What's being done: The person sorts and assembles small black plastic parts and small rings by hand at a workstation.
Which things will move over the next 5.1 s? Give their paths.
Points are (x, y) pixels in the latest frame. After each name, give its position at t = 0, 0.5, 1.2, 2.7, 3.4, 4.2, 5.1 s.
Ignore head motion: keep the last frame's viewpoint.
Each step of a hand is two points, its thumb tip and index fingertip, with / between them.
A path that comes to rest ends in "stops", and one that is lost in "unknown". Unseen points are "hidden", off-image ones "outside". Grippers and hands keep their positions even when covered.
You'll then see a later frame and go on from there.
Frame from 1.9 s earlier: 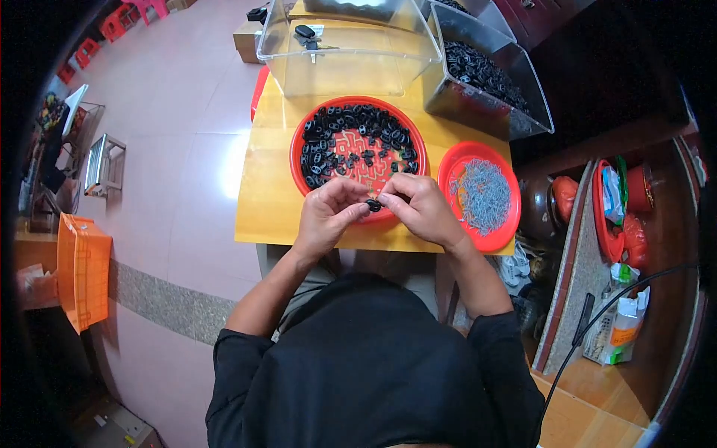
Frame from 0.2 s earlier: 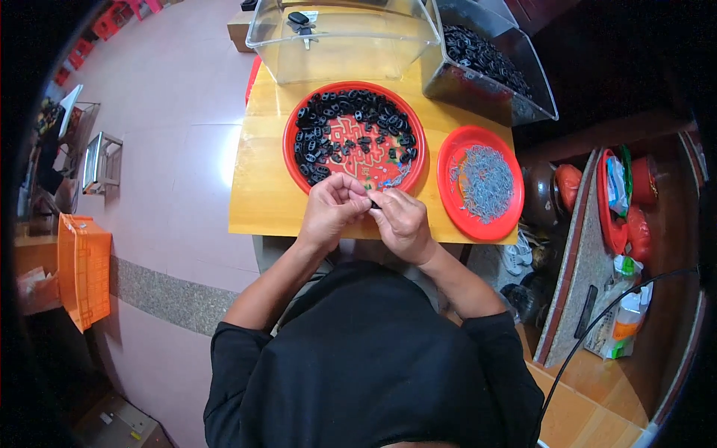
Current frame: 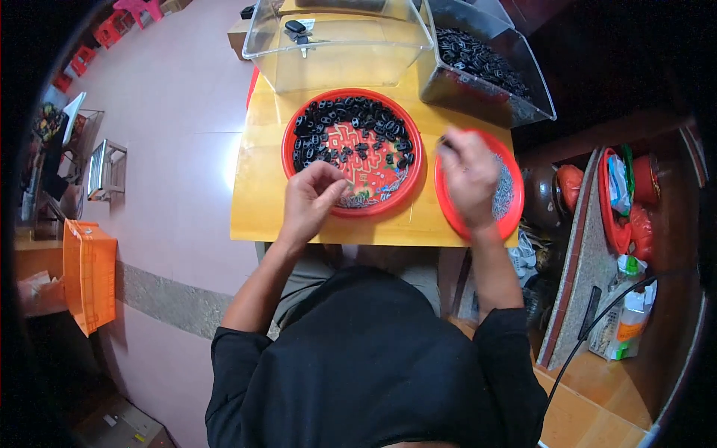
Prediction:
small black plastic insert: hidden hidden hidden (392, 178) (393, 180) (394, 183) (411, 182)
left hand: (345, 182)/(341, 181) (348, 157)/(349, 153) (326, 175)/(325, 172) (360, 178)/(357, 172) (362, 181)/(355, 176) (360, 179)/(359, 174) (380, 178)/(372, 173)
right hand: (440, 151)/(444, 135) (508, 86)/(519, 70) (362, 154)/(369, 152) (398, 181)/(395, 174) (399, 184)/(396, 176) (399, 187)/(396, 181) (415, 184)/(415, 183)

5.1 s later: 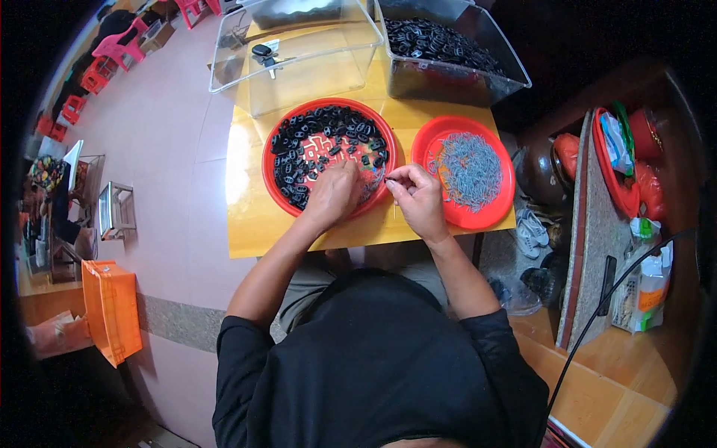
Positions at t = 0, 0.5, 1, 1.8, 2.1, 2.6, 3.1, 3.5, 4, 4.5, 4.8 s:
small black plastic insert: (388, 179) (385, 180) (385, 182) (365, 191) (359, 199) (356, 204) (387, 187) (390, 189) (386, 184) (397, 184) (395, 183)
left hand: (359, 180)/(351, 177) (361, 174)/(355, 168) (363, 176)/(360, 170) (353, 192)/(354, 181) (353, 198)/(348, 181) (350, 204)/(348, 189) (311, 157)/(309, 153) (332, 148)/(328, 146) (340, 156)/(331, 156) (364, 141)/(360, 134) (355, 158)/(357, 159)
right hand: (392, 180)/(391, 179) (388, 182)/(385, 177) (388, 180)/(385, 175) (369, 190)/(364, 179) (363, 199)/(360, 187) (360, 206)/(359, 199) (386, 192)/(384, 183) (393, 192)/(393, 186) (388, 185)/(386, 180) (400, 184)/(399, 179) (399, 183)/(398, 178)

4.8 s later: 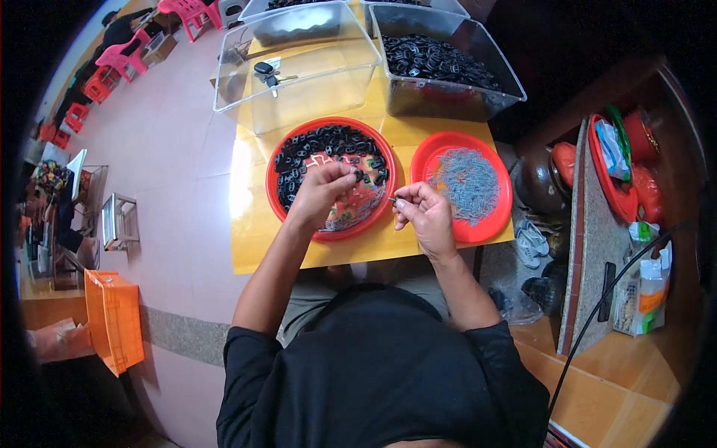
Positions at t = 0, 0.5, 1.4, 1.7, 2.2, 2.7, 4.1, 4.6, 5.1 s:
small black plastic insert: (394, 200) (365, 209) (355, 213) (353, 218) (350, 218) (352, 220) hidden hidden hidden
black oval plastic ring: (358, 175) (341, 213) (346, 224) (347, 227) (349, 224) (352, 223) hidden hidden hidden
left hand: (355, 176)/(357, 177) (334, 216)/(338, 211) (339, 223)/(337, 211) (341, 227)/(337, 214) (344, 225)/(341, 214) (342, 223)/(339, 214) (328, 185)/(324, 179) (333, 174)/(329, 168) (335, 189)/(334, 184)
right hand: (398, 200)/(396, 195) (368, 212)/(365, 203) (362, 212)/(353, 206) (361, 217)/(350, 209) (358, 220)/(348, 205) (355, 230)/(349, 206) (455, 62)/(462, 45) (391, 175)/(388, 166) (370, 190)/(373, 190)

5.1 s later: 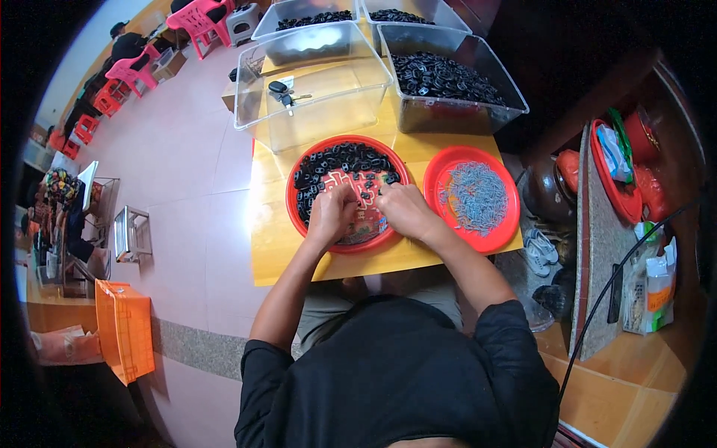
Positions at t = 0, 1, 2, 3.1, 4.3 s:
small black plastic insert: hidden (385, 199) (366, 220) (374, 229) (374, 231)
left hand: (351, 204)/(350, 199) (365, 192)/(358, 186) (362, 218)/(355, 207) (369, 231)/(365, 223) (365, 227)/(365, 234)
right hand: (385, 205)/(387, 205) (390, 203)/(389, 196) (374, 224)/(371, 213) (378, 231)/(375, 216) (379, 232)/(374, 229)

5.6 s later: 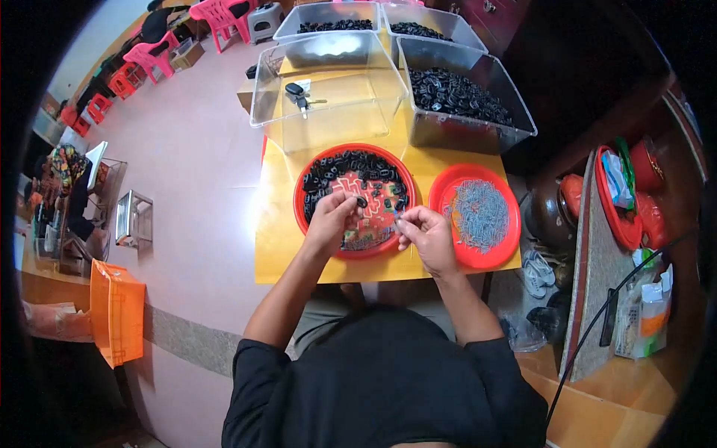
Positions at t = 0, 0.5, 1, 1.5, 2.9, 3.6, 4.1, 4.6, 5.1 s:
small black plastic insert: (397, 218) (375, 224) (365, 224) (386, 226) (368, 238) (368, 240) (368, 242) (369, 246) (372, 250)
black oval plastic ring: (362, 202) (361, 234) (365, 235) (365, 229) (372, 251) stops
left hand: (354, 196)/(357, 200) (350, 228)/(357, 230) (365, 230)/(369, 230) (366, 227)/(368, 225) (365, 255)/(360, 250) (368, 255)/(364, 253) stops
right hand: (400, 223)/(399, 224) (377, 224)/(378, 228) (368, 226)/(369, 227) (391, 224)/(388, 226) (378, 236)/(373, 234) (376, 239)/(372, 235) (377, 240)/(373, 237) (377, 249)/(374, 243) (373, 264)/(368, 242)

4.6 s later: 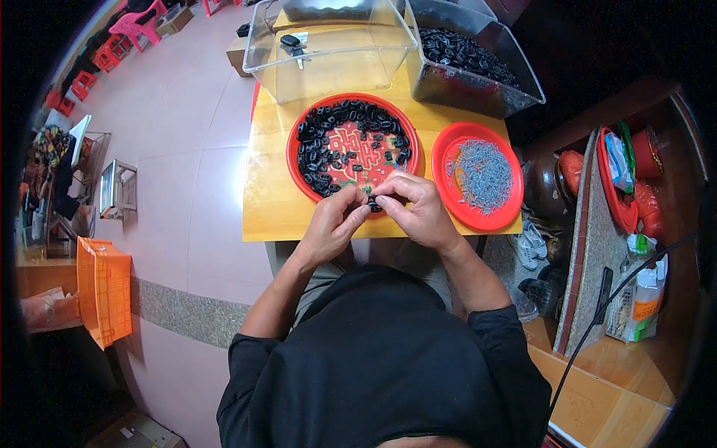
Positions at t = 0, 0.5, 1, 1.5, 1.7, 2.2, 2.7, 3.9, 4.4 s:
small black plastic insert: (372, 198) (375, 202) (375, 206) (393, 178) hidden hidden hidden hidden hidden
black oval plastic ring: (375, 207) (376, 206) (376, 209) (393, 179) hidden hidden hidden hidden hidden
left hand: (368, 208)/(363, 208) (369, 208)/(362, 211) (369, 209)/(363, 212) (373, 196)/(374, 198) (397, 222)/(400, 217) outside outside (481, 434)/(496, 432) outside
right hand: (381, 202)/(378, 195) (376, 218)/(372, 193) (374, 219)/(374, 197) (394, 185)/(393, 166) (455, 90)/(462, 71) (460, 161)/(462, 142) (446, 221)/(448, 204) (414, 266)/(411, 258) (405, 274)/(402, 267)

